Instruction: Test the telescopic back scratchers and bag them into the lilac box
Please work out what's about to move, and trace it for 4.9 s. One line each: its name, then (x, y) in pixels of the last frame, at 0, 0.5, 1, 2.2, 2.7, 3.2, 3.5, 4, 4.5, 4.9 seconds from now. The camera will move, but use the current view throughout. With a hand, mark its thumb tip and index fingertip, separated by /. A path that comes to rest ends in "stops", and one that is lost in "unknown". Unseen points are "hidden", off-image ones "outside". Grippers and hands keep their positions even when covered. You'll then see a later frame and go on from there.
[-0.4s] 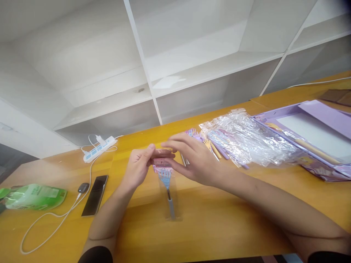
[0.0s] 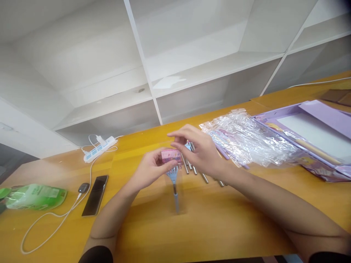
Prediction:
blue back scratcher in clear bag: (175, 187) (171, 177) (170, 177) (169, 174) (169, 175) (168, 175) (169, 171) (160, 163) (152, 156) (160, 151)
pink label card: (171, 156) (163, 147) (163, 151) (167, 153) (168, 155) (170, 157) (173, 157) (176, 161) (131, 135) (134, 131)
left hand: (178, 161)/(178, 155) (172, 153)/(174, 156) (171, 156)/(175, 158) (173, 159)/(174, 163) (173, 161)/(171, 168) (175, 166)/(175, 170) (176, 169)/(173, 173) (176, 171)/(179, 172) (142, 137)/(144, 138) (135, 134)/(133, 123)
right hand: (174, 142)/(168, 137) (172, 148)/(163, 147) (174, 151)/(169, 154) (169, 149)/(171, 152) (165, 155)/(171, 155) (164, 160)/(174, 157) (165, 163)/(175, 158) (164, 170)/(178, 160) (163, 173)/(164, 165) (176, 168)/(176, 163)

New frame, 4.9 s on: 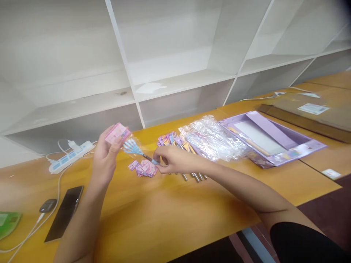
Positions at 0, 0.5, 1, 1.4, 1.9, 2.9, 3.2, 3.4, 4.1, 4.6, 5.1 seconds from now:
blue back scratcher in clear bag: (144, 154) (245, 129) (251, 138) stops
pink label card: (118, 134) (226, 114) (232, 122) stops
purple telescopic back scratcher: hidden hidden hidden hidden hidden (160, 145) (157, 144) (155, 144) (126, 136) stops
purple handle grip: hidden hidden hidden hidden hidden hidden hidden (199, 157) (170, 152) (161, 167) (158, 165)
left hand: (119, 138)/(117, 127) (130, 149)/(134, 139) (138, 153)/(145, 149) (140, 154)/(146, 153) (153, 159)/(158, 159) (161, 161)/(161, 161) (160, 159)/(160, 159) (158, 158)/(158, 158) (139, 148)/(140, 147) stops
right hand: (160, 170)/(159, 165) (246, 134)/(253, 134) (208, 139)/(213, 143) (180, 149)/(184, 147) (182, 149)/(183, 147) (197, 151)/(201, 150) (194, 156)/(198, 155) (193, 159)/(198, 157) (172, 158)/(180, 161) (161, 174)/(171, 175) (157, 172)/(166, 174)

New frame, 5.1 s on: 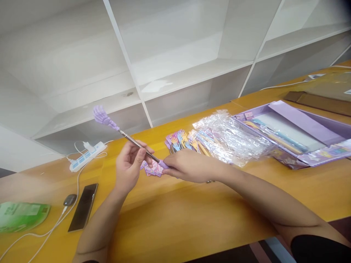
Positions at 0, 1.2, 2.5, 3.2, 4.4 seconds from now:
purple telescopic back scratcher: (130, 140) (167, 130) (165, 147) (160, 145) (154, 132)
purple handle grip: (164, 165) (136, 145) (150, 155) (143, 152) (101, 144)
left hand: (145, 149)/(145, 147) (133, 149)/(137, 146) (151, 158)/(150, 161) (148, 153)/(148, 149) (119, 140)/(122, 140)
right hand: (163, 172)/(172, 174) (202, 102)/(198, 105) (184, 128)/(180, 131) (179, 140)/(176, 133) (191, 123)/(190, 124)

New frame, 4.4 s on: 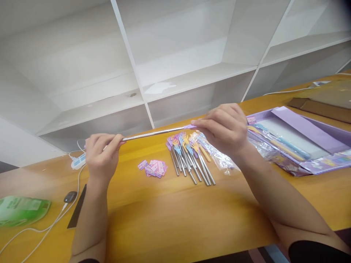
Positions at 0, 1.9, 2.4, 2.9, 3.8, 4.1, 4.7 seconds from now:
purple telescopic back scratcher: (156, 133) (175, 111) (177, 120) (174, 129) (159, 166) (160, 165) (159, 159)
purple handle grip: (104, 143) hidden hidden hidden (131, 170) (131, 170) (132, 165)
left hand: (122, 140)/(125, 140) (64, 144)/(59, 144) (84, 147)/(82, 143) (105, 150)/(107, 149) (151, 169)/(157, 165) (150, 167)/(158, 162) (152, 163)/(156, 159)

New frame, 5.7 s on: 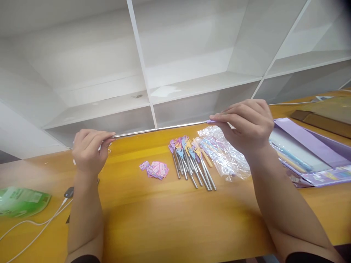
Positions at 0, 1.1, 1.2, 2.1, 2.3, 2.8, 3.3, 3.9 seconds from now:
purple telescopic back scratcher: (162, 129) (173, 114) (173, 114) (174, 118) (176, 122) (181, 125) (166, 157) (166, 162)
purple handle grip: (93, 140) (62, 139) (62, 139) hidden hidden (93, 147) (135, 162) (140, 165)
left hand: (111, 137)/(115, 135) (85, 133)/(87, 132) (84, 133)/(86, 132) (78, 140)/(80, 138) (95, 139)/(97, 139) (115, 143)/(118, 142) (153, 161)/(162, 159) (157, 164)/(163, 161)
right hand: (211, 119)/(212, 122) (263, 96)/(264, 93) (264, 96)/(265, 93) unknown

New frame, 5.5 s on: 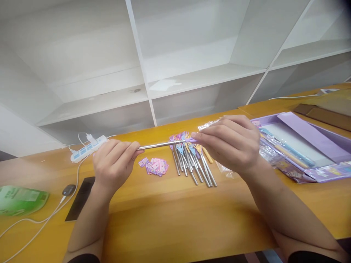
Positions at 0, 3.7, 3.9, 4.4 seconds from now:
purple telescopic back scratcher: (162, 145) (181, 120) (171, 129) (163, 158)
left hand: (140, 148)/(139, 149) (106, 141)/(103, 140) (121, 142)/(119, 142) (152, 157)/(154, 156)
right hand: (196, 140)/(193, 140) (256, 97)/(255, 97) (231, 111)/(228, 111) (191, 150)/(185, 151)

